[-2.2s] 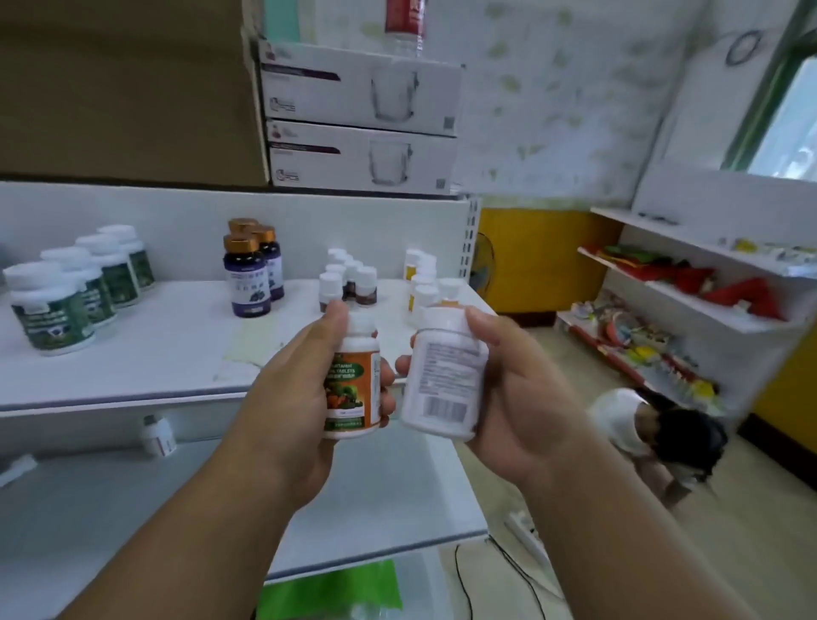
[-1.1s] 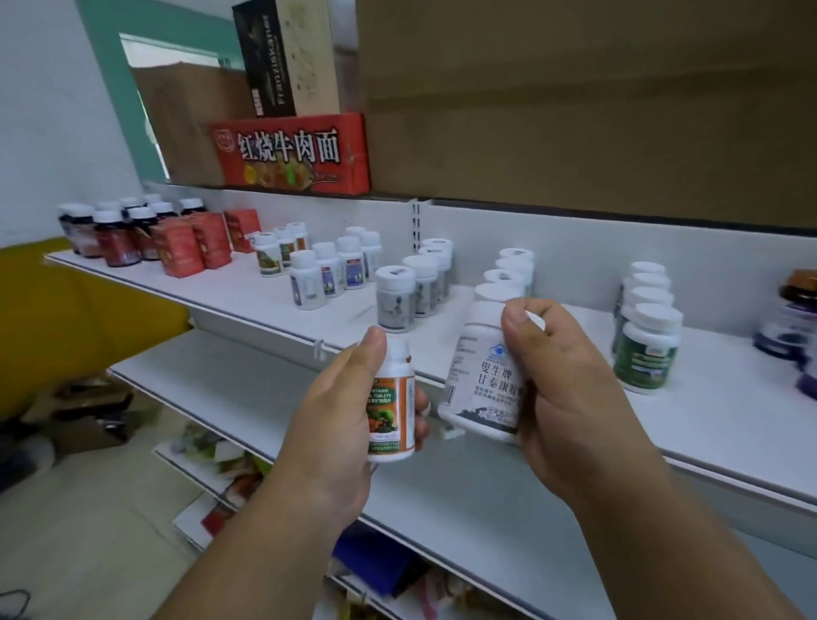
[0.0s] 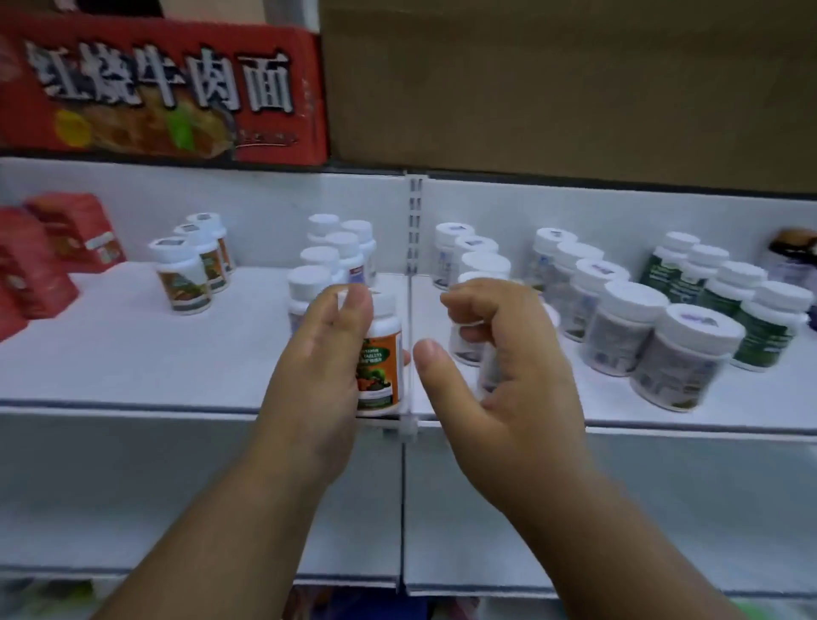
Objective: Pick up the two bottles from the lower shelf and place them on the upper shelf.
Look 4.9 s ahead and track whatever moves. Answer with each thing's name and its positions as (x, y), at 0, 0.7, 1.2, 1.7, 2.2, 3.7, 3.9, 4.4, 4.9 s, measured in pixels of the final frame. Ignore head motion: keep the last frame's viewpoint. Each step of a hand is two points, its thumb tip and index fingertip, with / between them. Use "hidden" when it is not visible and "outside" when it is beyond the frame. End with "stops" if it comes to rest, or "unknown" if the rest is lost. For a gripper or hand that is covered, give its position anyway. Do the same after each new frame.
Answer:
white bottle with orange and green label: (379, 358) (121, 282) (151, 298) stops
white bottle with blue label: (400, 419) (400, 419) (400, 419) (400, 419) (400, 419) (393, 423) (377, 436) (354, 525) (303, 598)
small white bottle with yellow label: (456, 437) (456, 437) (456, 437) (456, 437) (456, 437) (439, 448) (431, 456) (423, 542) outside
left hand: (361, 295)/(395, 287) (104, 263)/(106, 243) (69, 326)/(58, 306) (177, 613)/(189, 539) (294, 587)/(308, 524) (388, 444)/(374, 422) (383, 456)/(368, 441) (356, 511)/(373, 506) (314, 600)/(345, 565)
right hand: (422, 340)/(439, 298) (89, 311)/(80, 274) (86, 319)/(99, 265) (121, 588)/(164, 503) (313, 582)/(347, 520) (435, 450)/(444, 456) (430, 460)/(438, 447) (423, 513)/(407, 519) (463, 528)/(436, 567)

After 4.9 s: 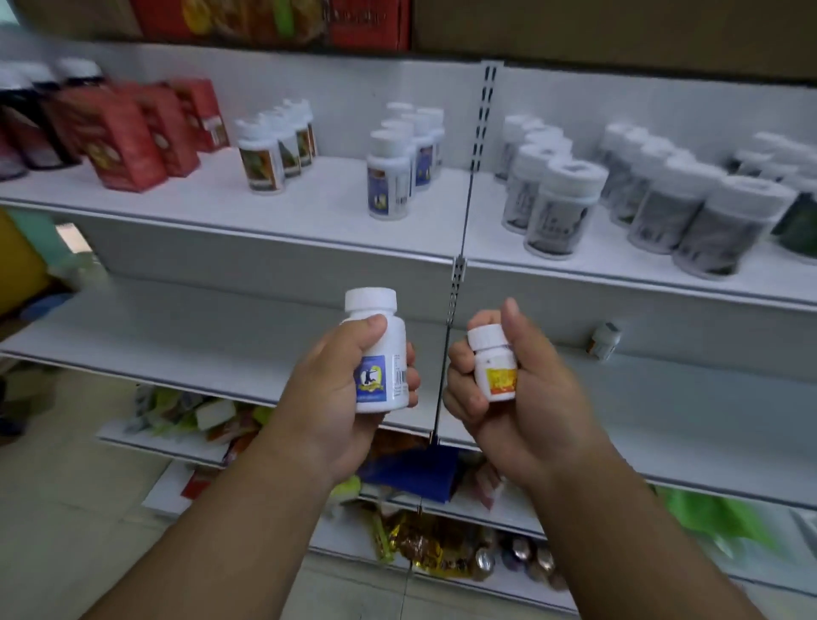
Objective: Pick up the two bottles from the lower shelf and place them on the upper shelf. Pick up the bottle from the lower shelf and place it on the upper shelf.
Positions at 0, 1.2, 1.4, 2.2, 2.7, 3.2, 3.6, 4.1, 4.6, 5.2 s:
white bottle with blue label: (375, 352) (358, 183) stops
small white bottle with yellow label: (494, 363) (454, 183) (771, 260) outside outside outside hidden hidden hidden hidden
white bottle with orange and green label: (605, 340) (605, 340) (605, 340) (605, 340) (605, 340) (605, 340) (605, 340) (605, 340) (618, 364) (787, 533)
left hand: (388, 328)/(407, 333) (472, 211)/(459, 181) (772, 302)/(734, 251) outside outside outside (814, 485)/(780, 440) (612, 389)/(603, 370) (607, 388)/(604, 373) (778, 577)/(766, 538)
right hand: (501, 305)/(476, 331) (479, 178)/(476, 169) (785, 260)/(777, 237) outside outside outside outside (614, 382)/(614, 352) (615, 381)/(610, 368) (797, 507)/(774, 473)

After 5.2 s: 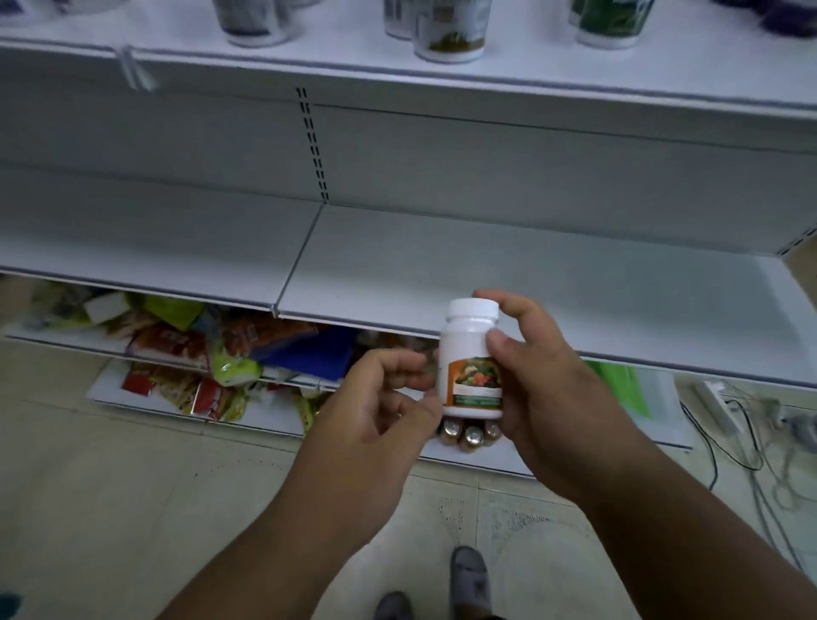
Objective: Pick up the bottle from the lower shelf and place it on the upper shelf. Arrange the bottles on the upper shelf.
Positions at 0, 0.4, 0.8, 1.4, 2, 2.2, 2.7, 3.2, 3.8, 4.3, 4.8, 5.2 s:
white bottle with orange and green label: (471, 359) (548, 265) (583, 62) outside outside outside outside hidden hidden hidden hidden hidden
left hand: (437, 399)/(437, 362) (483, 320)/(469, 256) (584, 125)/(517, 72) outside outside outside outside outside outside outside outside outside
right hand: (484, 332)/(469, 299) (566, 197)/(553, 166) outside outside outside outside outside outside outside outside outside outside

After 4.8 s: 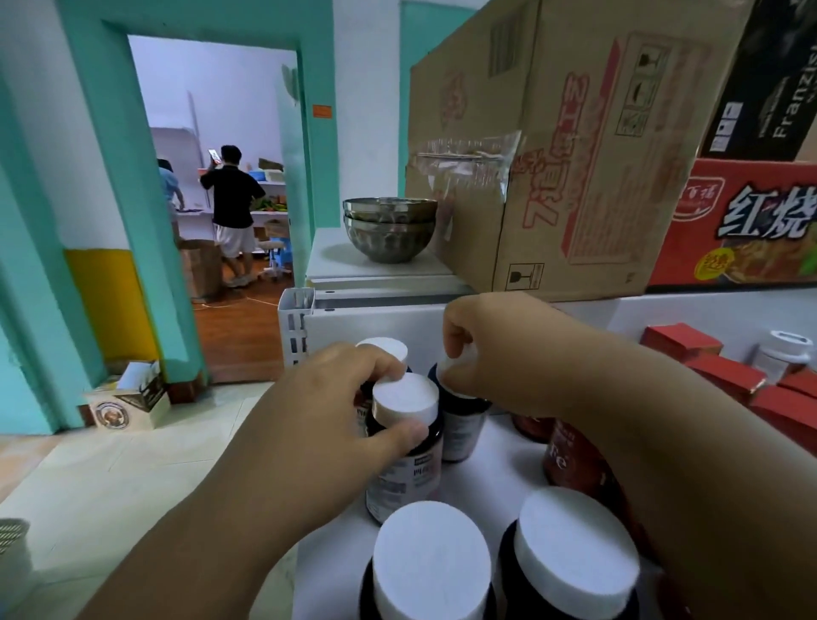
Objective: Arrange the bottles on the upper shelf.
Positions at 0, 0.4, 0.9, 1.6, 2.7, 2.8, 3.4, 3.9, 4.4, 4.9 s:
dark bottle with pink label: (429, 575) (429, 575) (429, 575) (429, 575) (429, 575) (429, 575) outside (399, 514) (398, 525) (404, 521)
dark bottle with pink label: (568, 562) (568, 562) (568, 562) (537, 578) (464, 436) (463, 436) (475, 457) (475, 457) (464, 458) (464, 447)
dark bottle with pink label: (460, 409) (445, 403) (437, 358) stops
dark bottle with pink label: (405, 445) (398, 447) (395, 443) (396, 433) (385, 434) (383, 435) (383, 415) stops
left hand: (427, 425)/(415, 366) (413, 430)/(413, 383) (415, 435)/(416, 385) (406, 426)/(408, 383) (425, 471)/(385, 392) (428, 479)/(383, 388) outside/(391, 551) (394, 570)/(372, 473) outside/(356, 456) (435, 598)/(377, 477)
right hand: (440, 368)/(447, 355) (445, 375)/(431, 343) (450, 366)/(444, 366) (527, 545)/(514, 469) (426, 420)/(452, 396) (427, 422)/(451, 377) outside/(442, 547) (404, 511)/(426, 437) (477, 446)/(484, 425) (461, 461)/(466, 429)

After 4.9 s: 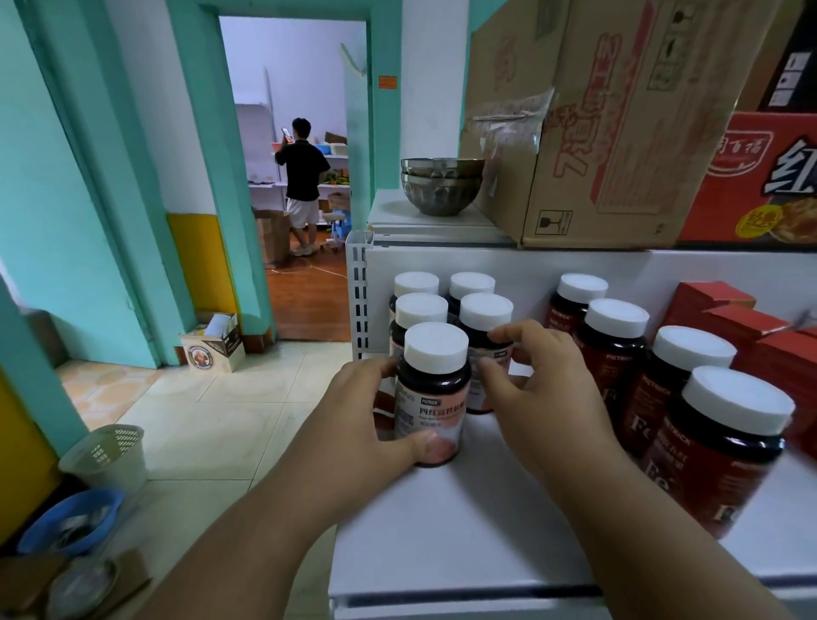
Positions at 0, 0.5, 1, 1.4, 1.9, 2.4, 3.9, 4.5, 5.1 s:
red Fe bottle with white cap: (712, 447) (712, 447) (712, 447) (712, 447) (712, 447) (712, 447) (712, 447) (712, 447) (688, 386)
red Fe bottle with white cap: (669, 384) (669, 384) (669, 384) (669, 384) (684, 351) (657, 328) (624, 319) (677, 290) (677, 290)
red Fe bottle with white cap: (609, 349) (609, 349) (609, 349) (609, 349) (619, 329) (582, 347) (578, 351) (570, 348) (557, 361)
left hand: (449, 441)/(413, 356) (450, 438)/(409, 364) (597, 526)/(574, 481) (771, 502)/(738, 437) (678, 316)/(662, 326) (668, 315)/(612, 286) (649, 333)/(605, 298) (629, 331)/(592, 283) (584, 326)/(586, 282)
right hand: (480, 358)/(485, 334) (459, 393)/(460, 379) (692, 476)/(711, 442) (810, 412)/(805, 376) (690, 357)/(697, 333) (659, 292)/(665, 279) (628, 303)/(632, 278) (727, 337)/(706, 314) (728, 363)/(713, 317)

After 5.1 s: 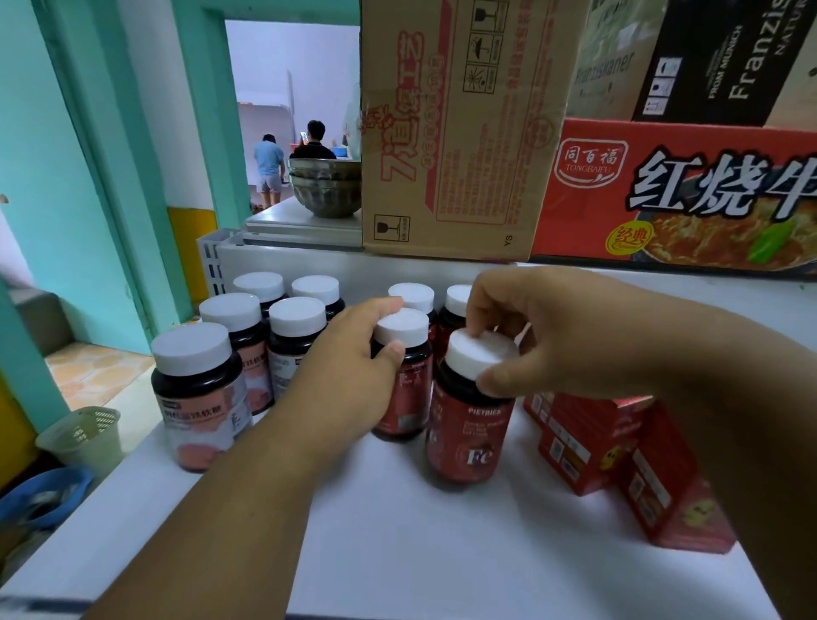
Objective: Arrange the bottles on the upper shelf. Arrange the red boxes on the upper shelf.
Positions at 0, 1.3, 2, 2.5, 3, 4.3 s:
red Fe bottle with white cap: (471, 409) (471, 374) (474, 372) (469, 367) (471, 368) (510, 353)
red Fe bottle with white cap: (402, 373) (409, 368) (411, 363) (409, 362) (408, 363) (459, 376)
left hand: (395, 337)/(405, 292) (431, 356)/(404, 310) (420, 388)/(404, 315) (424, 390)/(407, 318) (420, 383)/(389, 323) (624, 350)/(607, 341)
right hand: (472, 386)/(466, 336) (466, 338)/(473, 296) (446, 365)/(466, 323) (442, 359)/(470, 324) (447, 379)/(480, 339) (687, 357)/(667, 361)

